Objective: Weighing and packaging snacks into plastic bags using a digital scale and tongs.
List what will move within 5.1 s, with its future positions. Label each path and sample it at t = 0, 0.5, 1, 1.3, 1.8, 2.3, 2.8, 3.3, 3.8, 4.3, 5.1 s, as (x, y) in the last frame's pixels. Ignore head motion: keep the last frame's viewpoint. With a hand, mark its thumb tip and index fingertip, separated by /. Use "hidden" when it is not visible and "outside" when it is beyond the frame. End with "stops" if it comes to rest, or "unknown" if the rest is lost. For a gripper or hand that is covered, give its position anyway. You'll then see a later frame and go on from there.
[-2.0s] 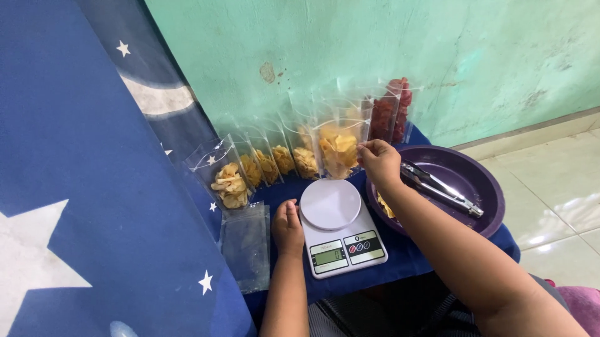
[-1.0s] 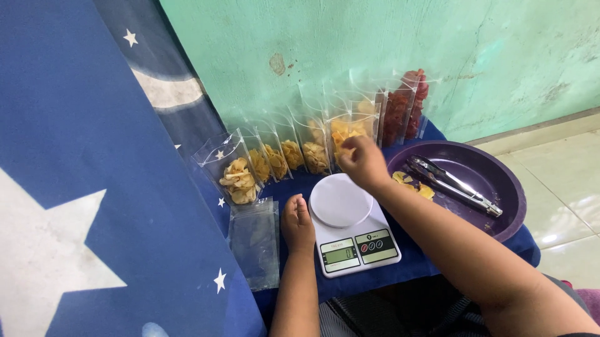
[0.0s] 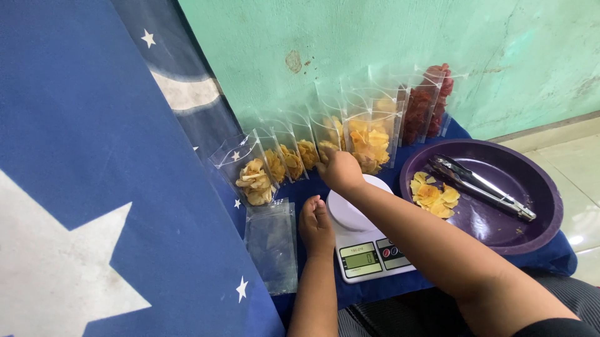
clear bag partly filled with yellow chips: (307, 152) (307, 152) (342, 171) (352, 178) (352, 178) (352, 178) (351, 177) (329, 201) stops
metal tongs: (483, 187) (483, 187) (483, 187) (483, 187) (473, 188) (477, 190) (478, 191) (480, 189) (505, 170) (531, 192) (506, 200)
left hand: (320, 202)/(319, 197) (318, 203)/(319, 197) (312, 204)/(316, 198) (308, 204)/(314, 198) (309, 204)/(316, 200) (336, 206)/(317, 197) (385, 196)/(327, 172) (319, 213)/(302, 192) (318, 216)/(305, 192) (324, 216)/(303, 192) (326, 214)/(303, 192)
right hand: (319, 166)/(326, 155) (314, 149)/(319, 152) (364, 175)/(367, 173) (395, 190)/(394, 175) (466, 194)/(476, 173) (464, 194)/(474, 176) (465, 196)/(475, 177) (467, 194)/(479, 176) (493, 181)/(495, 156) (521, 211)/(497, 181) (487, 207)/(485, 186)

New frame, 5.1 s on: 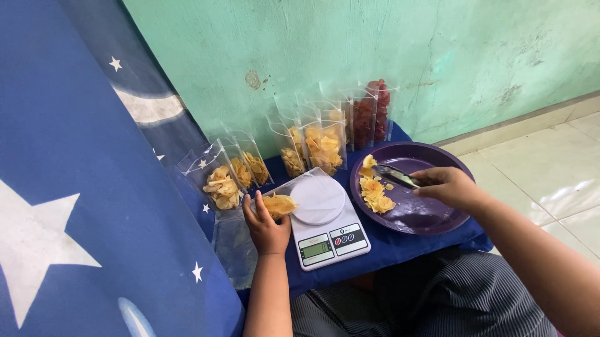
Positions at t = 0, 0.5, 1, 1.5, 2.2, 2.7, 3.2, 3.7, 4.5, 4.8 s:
clear bag partly filled with yellow chips: (286, 200) (285, 200) (284, 200) (285, 201) (261, 196) (270, 199) (274, 200) (276, 200) (280, 201) (281, 201)
metal tongs: (425, 186) (388, 192) (388, 189) (383, 191) (386, 166) (437, 175) (424, 182) (424, 179) (377, 176) (381, 174)
left hand: (284, 212)/(259, 192) (282, 213)/(256, 192) (284, 213)/(256, 192) (286, 212)/(259, 194) (274, 214)/(235, 203) (277, 213)/(241, 198) (280, 214)/(246, 194) (280, 216)/(247, 193) stops
right hand: (413, 194)/(412, 177) (384, 203)/(381, 186) (384, 200)/(378, 183) (378, 206)/(375, 185) (378, 175)/(372, 156) (432, 181)/(417, 168) (417, 185)/(404, 177) (418, 188)/(412, 172) (372, 192)/(368, 171) (377, 188)/(372, 169)

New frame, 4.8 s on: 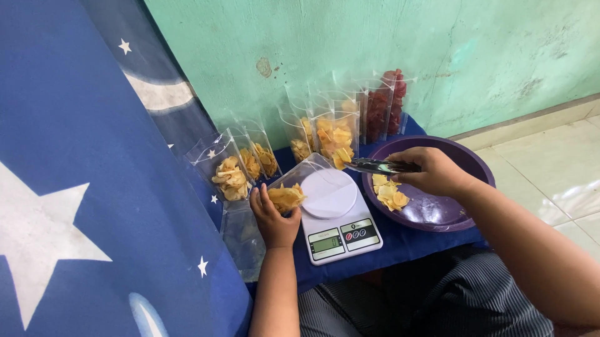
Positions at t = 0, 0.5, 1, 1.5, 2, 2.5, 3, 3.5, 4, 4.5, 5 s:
clear bag partly filled with yellow chips: (292, 193) (292, 194) (293, 195) (260, 189) (281, 190) (278, 196) (322, 174) stops
metal tongs: (400, 168) (396, 177) (394, 175) (405, 158) (453, 166) (429, 180) stops
left hand: (293, 208)/(263, 184) (294, 207)/(264, 186) (293, 208)/(266, 186) (284, 201)/(245, 197) (296, 204)/(256, 187) (303, 206)/(262, 192) (346, 195)/(307, 179) (280, 196)/(279, 195) (279, 195)/(284, 197) (281, 195)/(287, 197) (347, 190)/(293, 168)
right hand: (394, 183)/(390, 163) (394, 190)/(386, 172) (390, 185)/(379, 167) (394, 169)/(386, 148) (447, 170)/(432, 159) (419, 181)/(429, 169) stops

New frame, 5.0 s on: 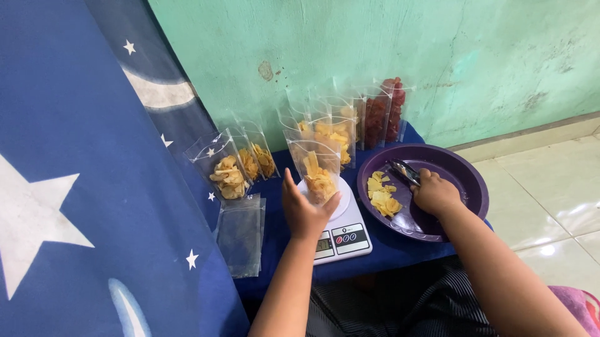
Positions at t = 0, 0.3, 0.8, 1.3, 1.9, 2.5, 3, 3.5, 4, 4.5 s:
clear bag partly filled with yellow chips: (318, 176) (306, 169) (288, 155) (292, 150) (283, 149) stops
clear bag partly filled with yellow chips: (263, 160) (263, 160) (263, 160) (263, 160) (263, 160) (263, 160) (263, 160) (263, 160) (260, 152) (270, 174)
left hand: (339, 194)/(288, 169) (329, 185)/(283, 161) (300, 171)/(267, 143) (292, 166)/(276, 149) (322, 171)/(316, 166) (318, 172)/(310, 176) (305, 170)/(291, 161) (293, 160)/(270, 152) (291, 161)/(267, 159) (293, 193)/(277, 183)

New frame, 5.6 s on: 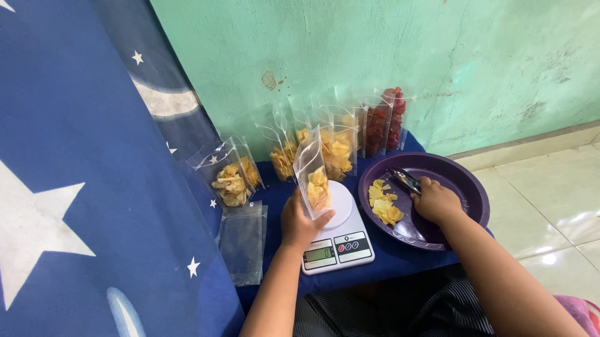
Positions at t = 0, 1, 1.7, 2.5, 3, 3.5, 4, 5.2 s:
clear bag partly filled with yellow chips: (315, 182) (316, 183) (326, 180) (293, 188) (295, 196) stops
metal tongs: (423, 192) (423, 191) (423, 192) (422, 194) (429, 190) (461, 209) (448, 208) (455, 202)
left hand: (337, 213)/(301, 186) (264, 204)/(270, 204) (325, 208)/(296, 184) (292, 204)/(276, 183) (288, 210)/(276, 192) stops
right hand: (415, 195)/(426, 182) (415, 194)/(426, 181) (415, 196)/(425, 181) (414, 196)/(425, 182) (417, 194)/(425, 177) (451, 222)/(435, 197) (438, 214)/(426, 200) (438, 208)/(435, 191)

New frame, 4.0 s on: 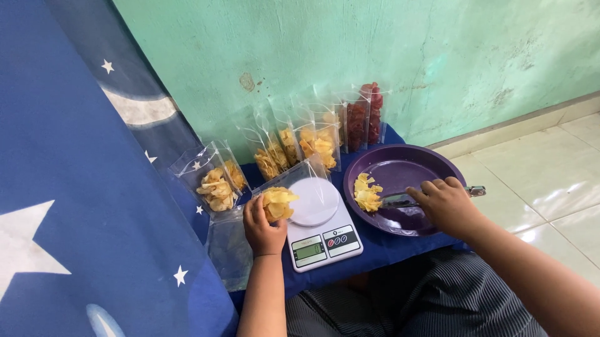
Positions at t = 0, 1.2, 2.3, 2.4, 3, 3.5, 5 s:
metal tongs: (430, 197) (436, 190) (436, 191) (433, 188) (428, 192) (396, 183) (419, 172)
right hand: (422, 203)/(410, 190) (421, 197)/(417, 181) (421, 192)/(438, 196) (419, 188)/(434, 193) (418, 194)/(425, 194) (387, 186)/(393, 185) (409, 180)/(399, 171)

